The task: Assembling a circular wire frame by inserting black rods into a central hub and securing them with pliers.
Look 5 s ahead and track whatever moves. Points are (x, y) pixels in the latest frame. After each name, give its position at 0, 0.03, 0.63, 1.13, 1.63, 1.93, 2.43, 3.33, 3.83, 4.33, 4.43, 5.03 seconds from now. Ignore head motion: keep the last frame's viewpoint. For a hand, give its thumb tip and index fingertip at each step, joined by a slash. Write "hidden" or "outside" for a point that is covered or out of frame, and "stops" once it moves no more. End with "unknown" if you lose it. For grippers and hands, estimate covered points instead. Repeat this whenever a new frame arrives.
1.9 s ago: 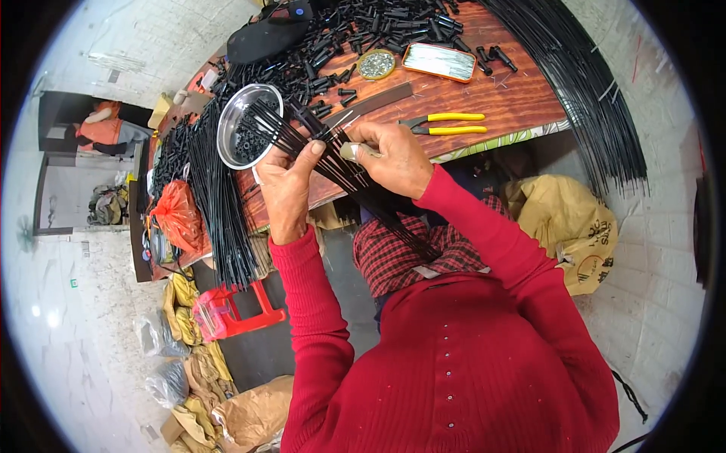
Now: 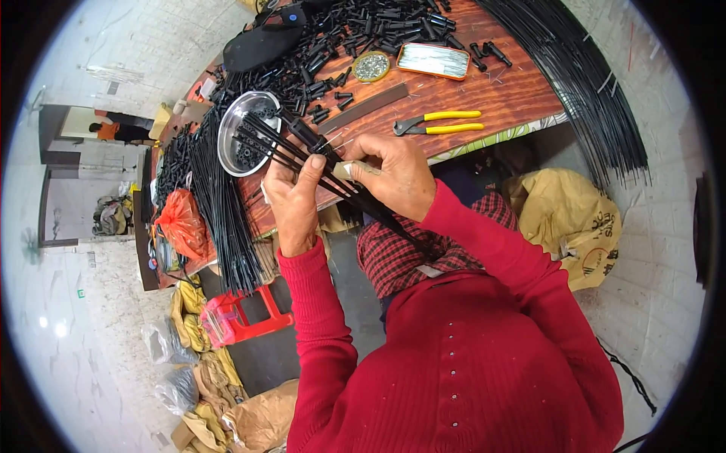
left hand: (321, 154)/(311, 133) (321, 153)/(311, 133) (328, 158)/(311, 133) (319, 167)/(305, 135) (324, 159)/(310, 140) (320, 155)/(303, 132) (334, 156)/(314, 136) (333, 163)/(314, 139) (334, 161)/(314, 135) (338, 170)/(315, 143) (336, 170)/(314, 144) (331, 166)/(313, 144)
right hand: (349, 168)/(353, 161) (350, 167)/(354, 160) (343, 171)/(352, 166) (337, 178)/(344, 170) (341, 174)/(348, 166) (340, 169)/(346, 158) (345, 168)/(352, 159) (350, 170)/(349, 165) (350, 168)/(355, 163) (352, 177)/(352, 170) (351, 177)/(352, 172) (353, 172)/(352, 166)

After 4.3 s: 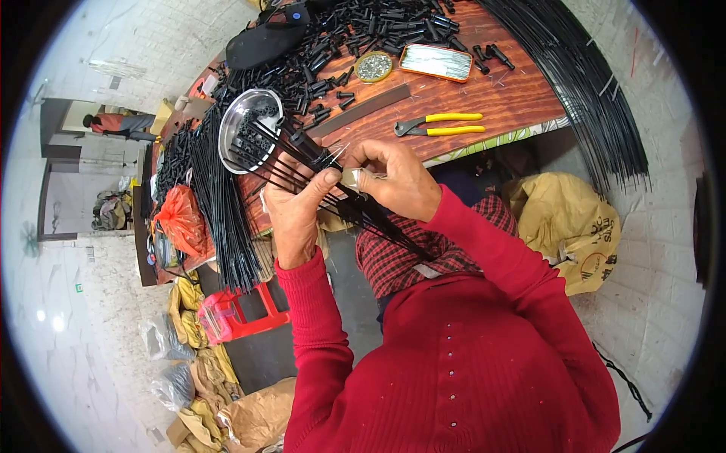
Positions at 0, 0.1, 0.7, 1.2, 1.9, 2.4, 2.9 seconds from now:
black rod frame with central hub: (338, 189) (337, 189) (333, 185) (331, 184) (336, 179) (341, 174) (346, 173)
left hand: (336, 170)/(314, 144) (334, 170)/(313, 144) (330, 166)/(312, 145) (322, 167)/(311, 139) (333, 162)/(319, 135) (337, 157)/(325, 131) (341, 156)/(330, 132)
right hand: (350, 177)/(351, 171) (350, 178)/(350, 173) (352, 172)/(350, 167) (348, 173)/(349, 165) (352, 168)/(350, 155) (356, 167)/(357, 157) (365, 168)/(357, 153)

